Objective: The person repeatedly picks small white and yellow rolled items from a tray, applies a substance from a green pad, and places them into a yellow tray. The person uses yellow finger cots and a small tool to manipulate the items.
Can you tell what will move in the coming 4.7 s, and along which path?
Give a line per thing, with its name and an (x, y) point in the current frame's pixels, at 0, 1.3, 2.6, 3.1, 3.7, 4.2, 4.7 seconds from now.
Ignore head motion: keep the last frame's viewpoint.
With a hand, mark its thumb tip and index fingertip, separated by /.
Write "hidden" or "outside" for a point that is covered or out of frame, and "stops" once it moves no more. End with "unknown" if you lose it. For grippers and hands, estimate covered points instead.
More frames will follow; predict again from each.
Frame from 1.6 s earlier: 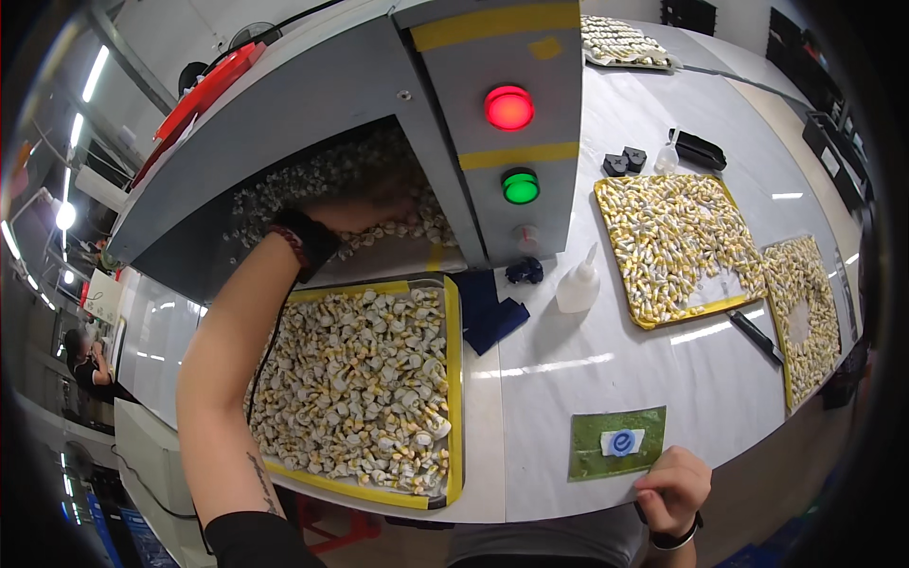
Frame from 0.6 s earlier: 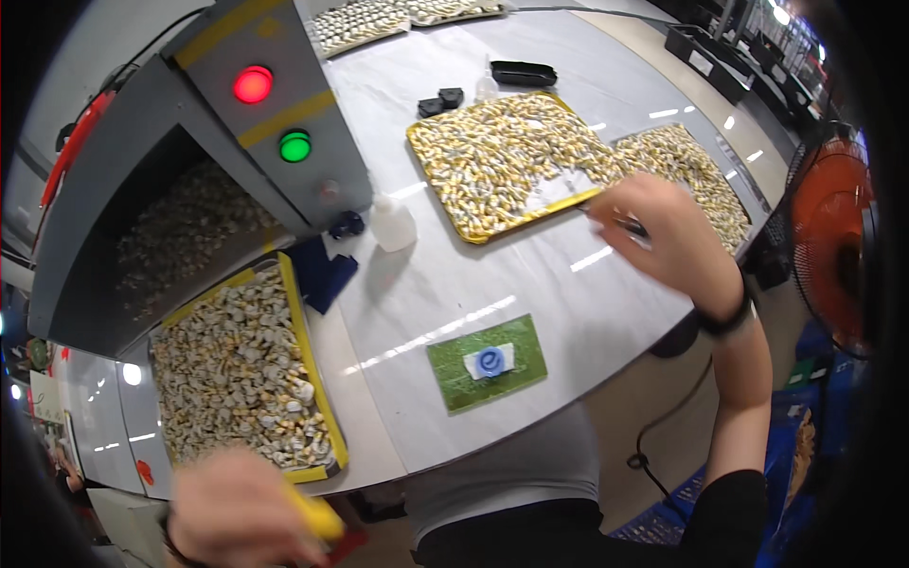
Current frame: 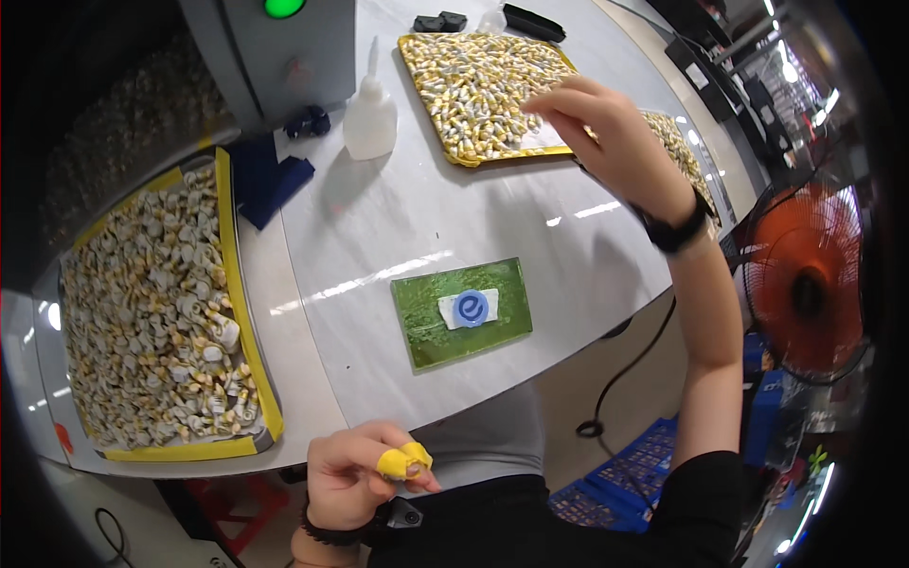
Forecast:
white and yellow figurine torso: hidden (447, 459) (419, 446) (410, 452) (421, 460) (426, 459) (454, 474)
small white and yellow figurine arm: hidden hidden (433, 458) (425, 466) (445, 472) (456, 467) (484, 478)
small white and yellow figurine arm: hidden hidden hidden hidden hidden (472, 348) (465, 454)
left hand: (376, 486)/(408, 459) (406, 439)/(453, 453) (432, 476)/(419, 419) (423, 483)/(414, 426) (444, 483)/(423, 437) (457, 472)/(424, 431) (477, 480)/(453, 459)
right hand: (552, 128)/(539, 119) (458, 421)/(452, 425) (694, 172)/(691, 155) (678, 180)/(678, 177) (525, 313)/(514, 300) (502, 349)/(491, 343) (472, 445)/(483, 445)

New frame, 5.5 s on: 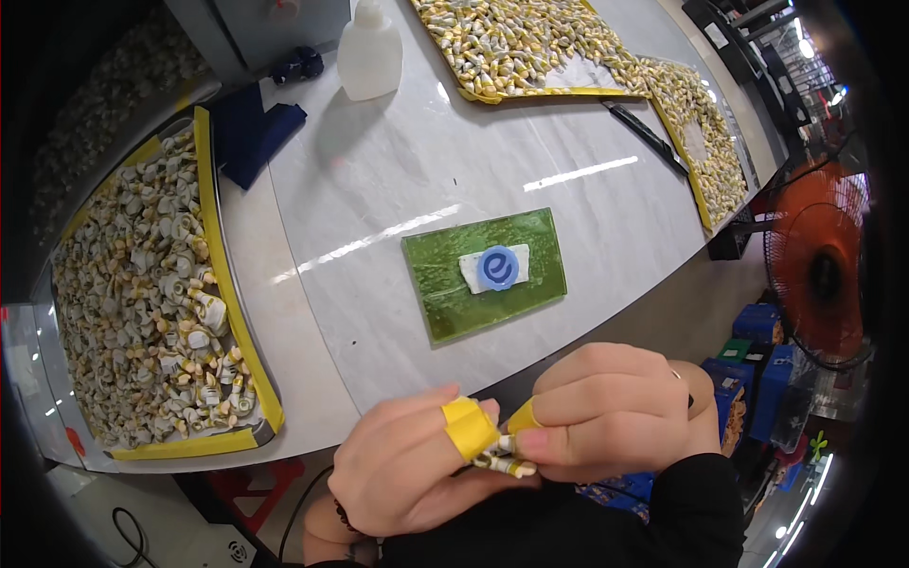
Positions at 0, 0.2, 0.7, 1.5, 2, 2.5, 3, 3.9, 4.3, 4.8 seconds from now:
white and yellow figurine torso: (487, 457) (476, 445) (493, 453) (513, 450) (517, 453) (148, 393) hidden hidden hidden hidden
small white and yellow figurine arm: (516, 469) (473, 469) (499, 465) (520, 457) (529, 461) hidden hidden hidden hidden hidden
small white and yellow figurine arm: (508, 443) (499, 463) (516, 476) (533, 474) (543, 475) hidden hidden hidden hidden hidden
white and yellow figurine torso: hidden hidden hidden hidden hidden hidden hidden (441, 501) (427, 456) (445, 470)
small white and yellow figurine arm: hidden hidden hidden hidden hidden hidden hidden (554, 55) (553, 97) (542, 212)
left hand: (520, 444)/(487, 419) (506, 457)/(480, 411) (506, 470)/(506, 440) (515, 469)/(528, 436) (521, 471)/(530, 446) (142, 424)/(128, 379) (127, 112)/(124, 100) (436, 518)/(470, 488) (419, 469)/(458, 419) (431, 501)/(465, 436)
right hand: (523, 436)/(527, 427) (528, 459)/(532, 442) (515, 469)/(524, 451) (539, 486)/(546, 451) (537, 477)/(541, 453) (572, 470)/(587, 423) (608, 410)/(620, 389) (564, 55)/(565, 45) (568, 271)/(560, 263) (547, 278)/(525, 266)

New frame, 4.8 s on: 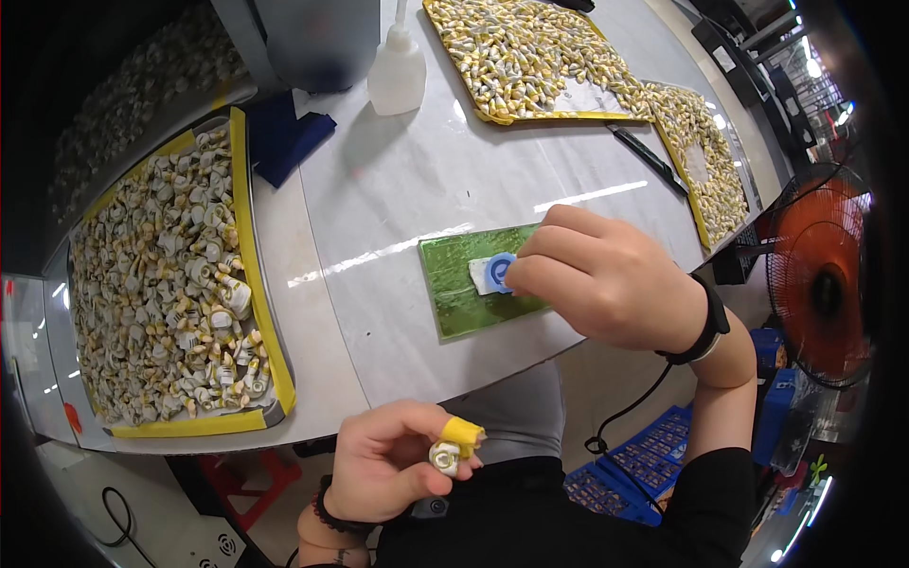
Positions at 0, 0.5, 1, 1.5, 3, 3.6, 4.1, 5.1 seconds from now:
white and yellow figurine torso: (445, 457) (460, 435) (477, 442) (488, 437) (428, 421) (427, 434) (418, 427) (472, 457)
small white and yellow figurine arm: (542, 222) (480, 436) (495, 443) (508, 449) (454, 436) (453, 448) (443, 442) (496, 468)
left hand: (430, 484)/(465, 428) (424, 429)/(477, 425) (451, 408)/(496, 429) (494, 467)/(492, 402) (447, 442)/(434, 392) (449, 464)/(441, 401) (437, 465)/(419, 392) (506, 465)/(480, 428)
right hand: (547, 285)/(526, 272) (521, 402)/(505, 402) (508, 404)/(501, 409) (541, 432)/(534, 420) (690, 140)/(684, 133) (542, 283)/(526, 271) (537, 296)/(545, 287) (505, 438)/(517, 433)

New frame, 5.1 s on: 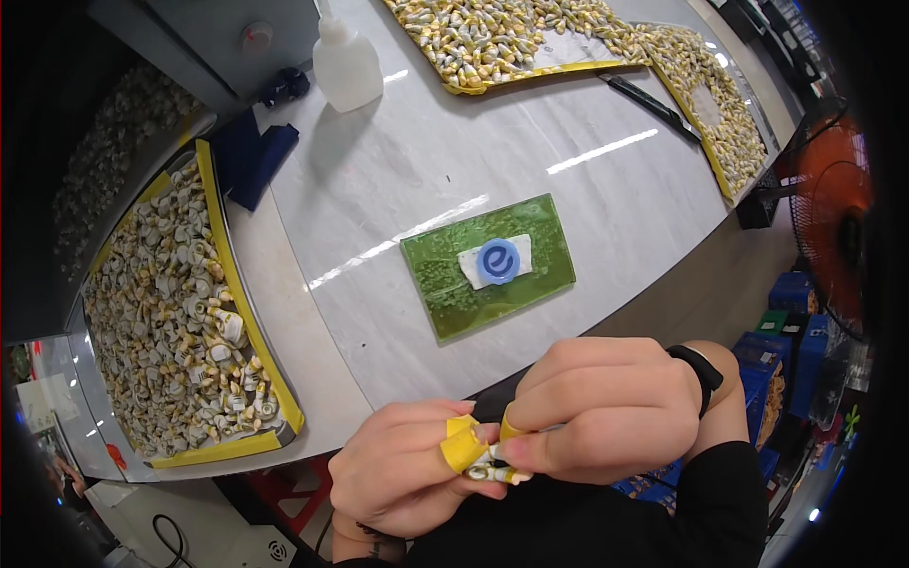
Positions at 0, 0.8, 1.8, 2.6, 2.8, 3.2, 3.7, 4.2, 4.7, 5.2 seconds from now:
white and yellow figurine torso: (480, 466) (477, 438) (489, 462) hidden hidden hidden hidden hidden hidden hidden
small white and yellow figurine arm: (506, 476) (470, 464) (491, 480) hidden hidden hidden hidden hidden hidden hidden
small white and yellow figurine arm: (497, 452) (494, 462) (503, 486) hidden hidden hidden hidden hidden hidden hidden
white and yellow figurine torso: hidden hidden hidden hidden hidden hidden (410, 469) (391, 479) (422, 469) (485, 457)
left hand: (518, 470)/(484, 437) (500, 462)/(472, 404) (488, 490)/(481, 452) (119, 180)/(109, 171) (101, 181)/(95, 173) outside (408, 498)/(442, 436) (376, 514)/(440, 433) (405, 502)/(444, 433) (444, 442)/(501, 445)
right hand: (510, 448)/(520, 445) (538, 445)/(530, 425) (545, 474)/(536, 447) (620, 387)/(635, 364) (682, 327)/(702, 302) (590, 28)/(583, 20) (564, 33)/(557, 30) (560, 263)/(538, 252) (545, 269)/(529, 258) (519, 418)/(497, 435)

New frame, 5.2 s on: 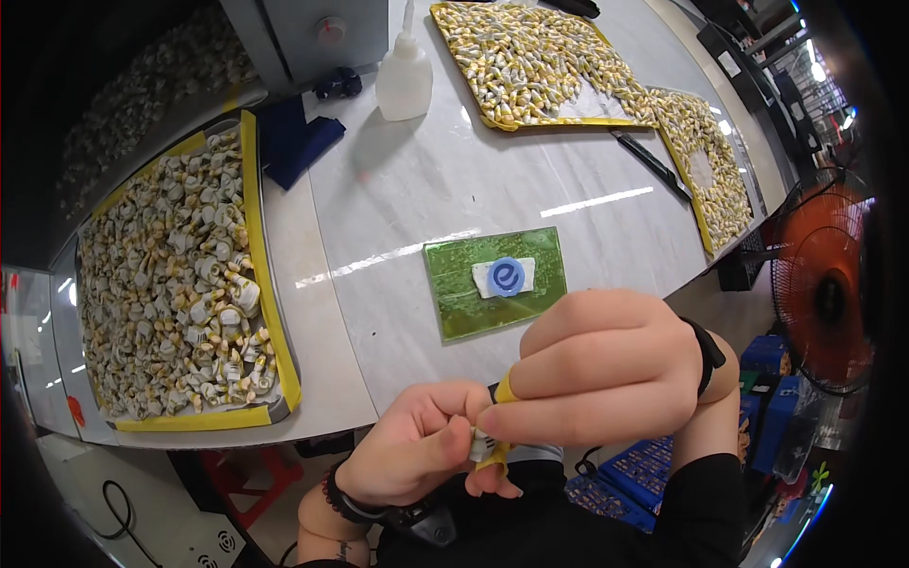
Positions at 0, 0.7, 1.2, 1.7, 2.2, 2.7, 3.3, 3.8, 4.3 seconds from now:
white and yellow figurine torso: (481, 444) (492, 444) (493, 448) (419, 407) (420, 419) (409, 428) (416, 436) (468, 459) (481, 473)
small white and yellow figurine arm: hidden (515, 452) (509, 461) (432, 422) (436, 434) (429, 442) (442, 452) (497, 472) (514, 484)
left hand: (451, 423)/(493, 439) (491, 475)/(491, 419) (508, 470)/(488, 422) (424, 432)/(427, 378) (420, 449)/(419, 394) (404, 459)/(413, 403) (437, 477)/(410, 406) (495, 477)/(472, 428) (517, 492)/(474, 437)
right hand: (522, 403)/(505, 414) (548, 435)/(538, 421) (558, 448)/(554, 439) (710, 190)/(706, 179) (698, 201)/(691, 185) (545, 281)/(526, 258) (552, 303)/(544, 289) (507, 438)/(513, 431) (510, 448)/(518, 438)

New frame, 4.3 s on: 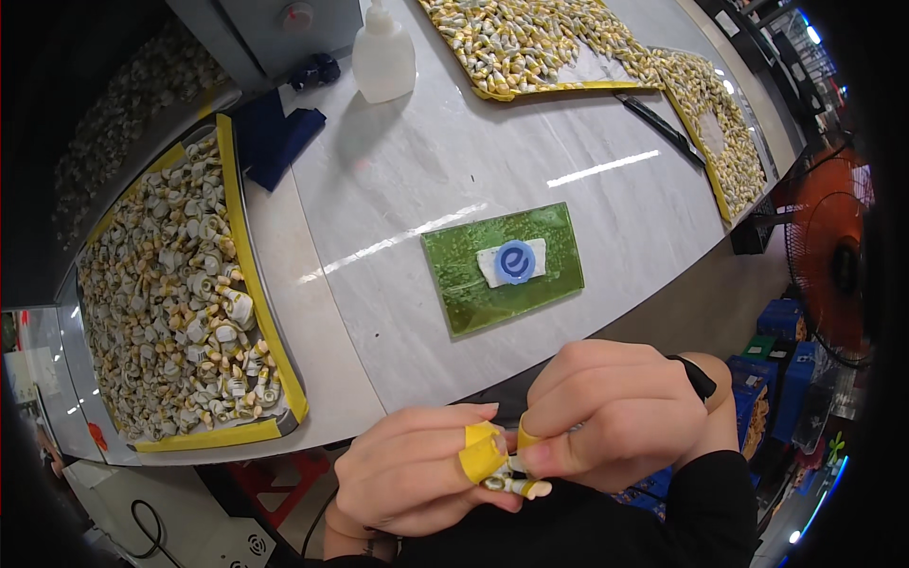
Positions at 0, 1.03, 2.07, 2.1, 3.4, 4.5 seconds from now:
white and yellow figurine torso: (498, 479) (495, 458) (511, 443) (510, 447) hidden hidden
small white and yellow figurine arm: (533, 488) (501, 468) (519, 449) (520, 452) hidden hidden
small white and yellow figurine arm: (517, 463) (518, 482) (533, 466) (533, 469) hidden hidden
white and yellow figurine torso: hidden hidden hidden hidden outside (477, 445)
left hand: (537, 496)/(489, 442) (501, 478)/(498, 451) (515, 466)/(516, 441) (505, 473)/(506, 446) outside/(402, 545) (469, 471)/(475, 426)
right hand: (527, 454)/(535, 446) (518, 474)/(521, 456) (535, 474)/(531, 445) (538, 474)/(529, 446) (627, 60)/(630, 54) (560, 259)/(547, 249)

